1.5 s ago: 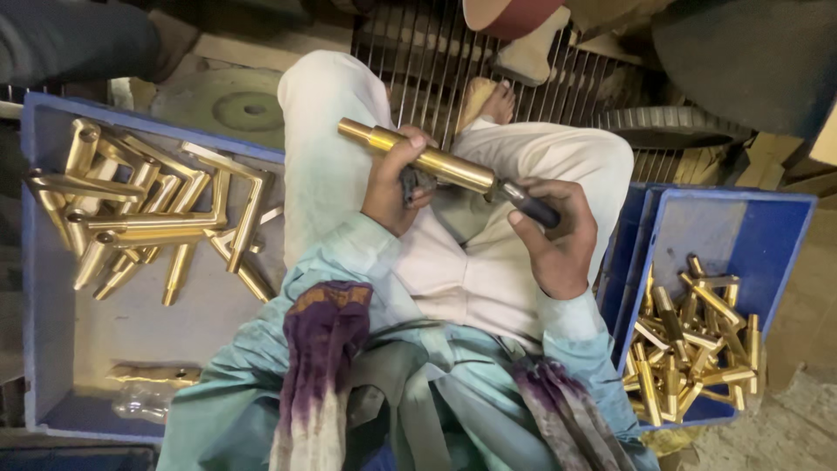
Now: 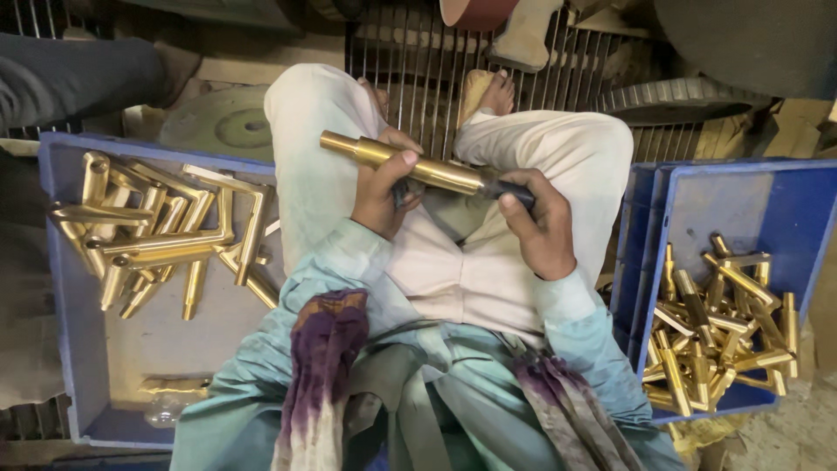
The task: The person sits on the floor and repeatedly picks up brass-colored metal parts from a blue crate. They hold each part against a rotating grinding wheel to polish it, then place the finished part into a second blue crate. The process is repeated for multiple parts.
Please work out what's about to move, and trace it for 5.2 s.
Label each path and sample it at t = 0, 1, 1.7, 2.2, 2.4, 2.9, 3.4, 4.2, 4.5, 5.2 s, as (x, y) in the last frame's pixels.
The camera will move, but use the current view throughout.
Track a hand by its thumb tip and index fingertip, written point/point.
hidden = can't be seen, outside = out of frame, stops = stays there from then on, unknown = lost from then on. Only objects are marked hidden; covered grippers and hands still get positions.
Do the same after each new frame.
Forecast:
L-shaped brass lever handle: (408, 162) (471, 190) (429, 53) (429, 42) (430, 42) (422, 47) (424, 41) (416, 53) (434, 41) (425, 58)
black-handled holder tool with metal tip: (510, 192) (573, 207) (514, 61) (515, 49) (515, 49) (512, 54) (508, 47) (500, 63) (526, 50) (506, 70)
small grey cloth pad: (400, 191) (371, 167) (356, 66) (356, 57) (356, 55) (356, 55) (360, 55) (356, 59) (361, 52) (367, 67)
left hand: (411, 155)/(412, 153) (404, 166)/(404, 165) (362, 21)/(356, 36) (355, 13)/(355, 23) (355, 12)/(352, 26) (357, 18)/(356, 29) (361, 13)/(356, 25) (359, 21)/(353, 36) (362, 5)/(360, 24) (371, 26)/(366, 39)
right hand: (505, 199)/(503, 188) (574, 215)/(567, 194) (516, 71)/(519, 50) (516, 57)/(519, 41) (516, 50)/(518, 40) (518, 38)/(512, 45) (512, 36)/(506, 42) (511, 44)/(500, 53) (522, 53)/(525, 36) (517, 54)/(513, 74)

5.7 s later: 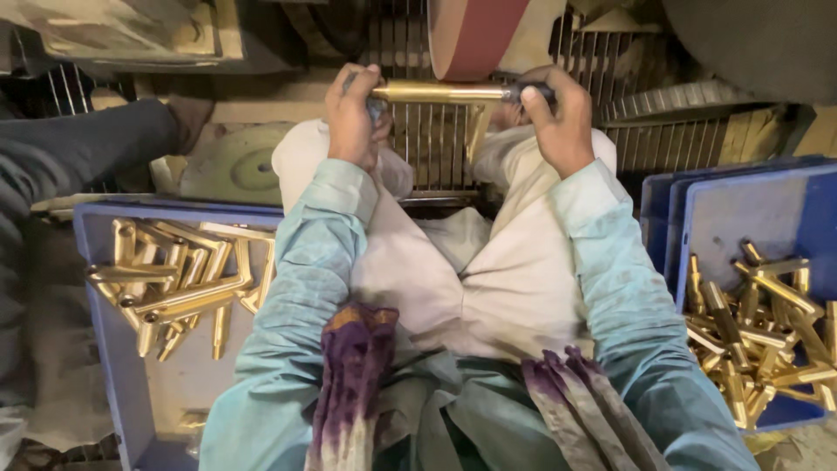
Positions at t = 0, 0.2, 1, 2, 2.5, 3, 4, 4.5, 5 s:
L-shaped brass lever handle: (438, 93) (433, 94) (478, 84) (475, 82) (460, 94) (454, 81) (440, 88) (443, 129) (424, 224)
black-handled holder tool with metal tip: (530, 93) (510, 94) (569, 88) (570, 85) (538, 93) (551, 80) (536, 86) (541, 152) (528, 251)
small grey cloth pad: (375, 107) (376, 109) (405, 97) (399, 99) (395, 105) (382, 94) (372, 100) (362, 113) (313, 210)
left hand: (373, 67)/(370, 82) (372, 68)/(372, 85) (388, 60)/(396, 71) (383, 59)/(391, 75) (381, 72)/(388, 87) (366, 58)/(374, 73) (356, 65)/(367, 80) (377, 74)/(368, 86) (333, 193)/(329, 193)
right hand: (526, 90)/(525, 83) (524, 82)/(518, 95) (553, 95)/(566, 82) (562, 96)/(565, 77) (547, 78)/(550, 90) (546, 88)/(547, 70) (527, 81)/(523, 77) (530, 151)/(524, 140) (520, 256)/(512, 235)

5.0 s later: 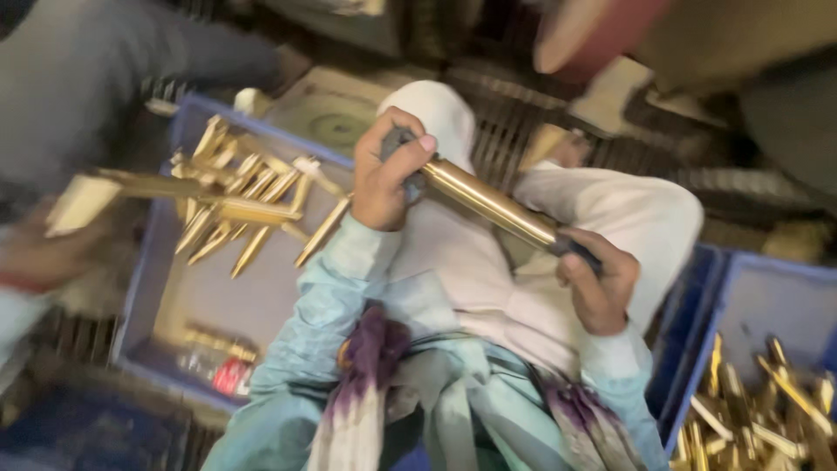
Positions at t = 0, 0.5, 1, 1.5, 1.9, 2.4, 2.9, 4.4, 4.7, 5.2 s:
L-shaped brass lever handle: (487, 203) (246, 190) (283, 253) stops
black-handled holder tool with metal tip: (575, 253) (589, 233) (565, 219) (511, 224) (510, 211) (511, 223) (513, 235) (517, 241) stops
small grey cloth pad: (404, 154) (204, 248) (310, 323) (367, 236) (443, 197) (462, 196) (468, 196) (477, 203) (479, 205) (495, 221)
left hand: (428, 143)/(421, 144) (174, 219)/(176, 223) (281, 295)/(302, 307) (383, 226)/(377, 218) (460, 185)/(455, 181) (480, 181)/(477, 178) (486, 188)/(483, 184) (496, 193)/(492, 191) (502, 203)/(495, 194) (518, 234)/(507, 211)
right hand: (568, 254)/(561, 237) (602, 240)/(583, 231) (577, 216)/(559, 207) (508, 249)/(510, 215) (488, 213)/(492, 210) (492, 230)/(498, 222) (497, 242)/(503, 232) (501, 248)/(508, 236) stops

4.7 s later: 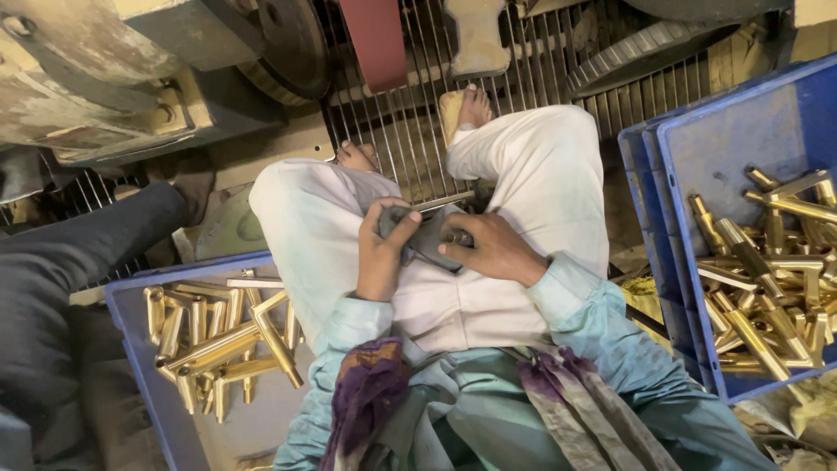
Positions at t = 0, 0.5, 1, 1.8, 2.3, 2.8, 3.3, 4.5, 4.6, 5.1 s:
small grey cloth pad: (399, 228) (422, 234) (420, 235) (420, 234) (419, 233) (416, 230) (415, 230) (419, 241) stops
left hand: (418, 216)/(409, 210) (447, 236)/(429, 218) (448, 238)/(429, 219) (446, 241)/(424, 219) (442, 236)/(424, 220) (437, 230)/(420, 218) (436, 228)/(419, 214) (435, 243)/(422, 219) stops
right hand: (443, 252)/(448, 236) (445, 250)/(447, 232) (445, 252)/(446, 235) (444, 248)/(446, 228) (444, 251)/(450, 233) (459, 231)/(450, 255) (448, 244)/(452, 243) stops

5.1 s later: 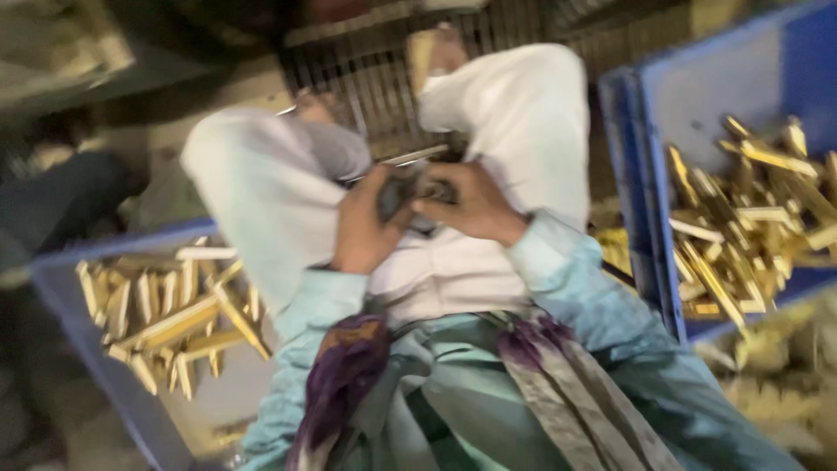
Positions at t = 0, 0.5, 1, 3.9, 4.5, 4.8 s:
L-shaped brass lever handle: (683, 178) (683, 178) hidden hidden (380, 198) (370, 188)
black-handled holder tool with metal tip: (438, 191) (442, 175) (689, 145) hidden hidden (460, 189)
small grey cloth pad: (398, 199) (391, 197) (388, 196) (381, 173) (363, 185) (380, 194)
left hand: (415, 203)/(400, 175) (414, 199)/(399, 176) (413, 201)/(398, 182) (405, 175)/(413, 156) (385, 178)/(391, 155) (354, 164)/(358, 142)
right hand: (421, 208)/(428, 196) (424, 183)/(419, 169) (682, 136)/(690, 124) unknown

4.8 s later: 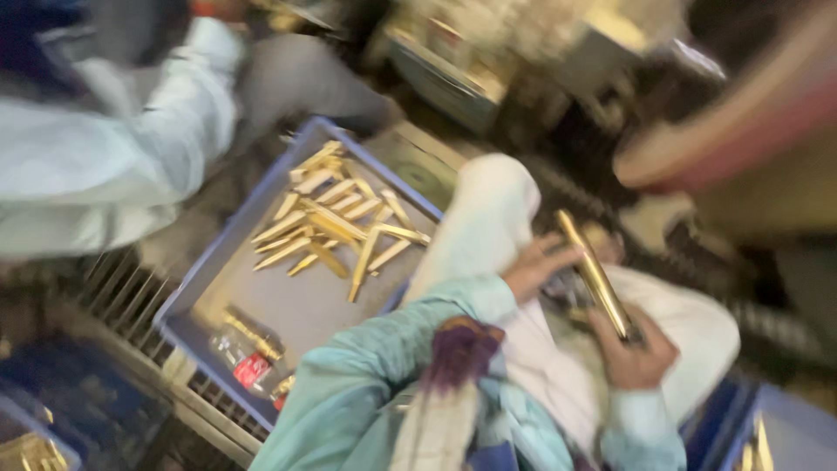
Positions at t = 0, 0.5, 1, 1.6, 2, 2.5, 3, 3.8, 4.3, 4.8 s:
L-shaped brass lever handle: (595, 275) (567, 241) (560, 240) (626, 292) (610, 281) (629, 188) (620, 179) (602, 172) (625, 175) (604, 181)
black-handled holder tool with metal tip: (634, 334) (635, 313) (618, 304) (689, 369) (678, 345) (696, 233) (682, 219) (657, 211) (690, 215) (661, 223)
small grey cloth pad: (562, 281) (547, 255) (547, 257) (569, 244) (552, 231) (564, 167) (563, 161) (560, 159) (565, 156) (560, 166)
left hand: (579, 250)/(579, 240) (564, 224)/(561, 237) (569, 228)/(564, 232) (575, 239)/(590, 220) (576, 228)/(571, 229) (590, 141)/(579, 148) (580, 133)/(575, 139) (576, 131)/(569, 139) (583, 125)/(573, 135) (583, 135)/(574, 143)
right hand: (591, 311)/(612, 297) (612, 309)/(636, 299) (610, 300)/(607, 292) (699, 370)/(672, 352) (670, 349)/(673, 333) (690, 239)/(704, 225) (681, 220)/(689, 211) (670, 202)/(655, 213) (686, 222)/(696, 212) (678, 213)/(671, 216)

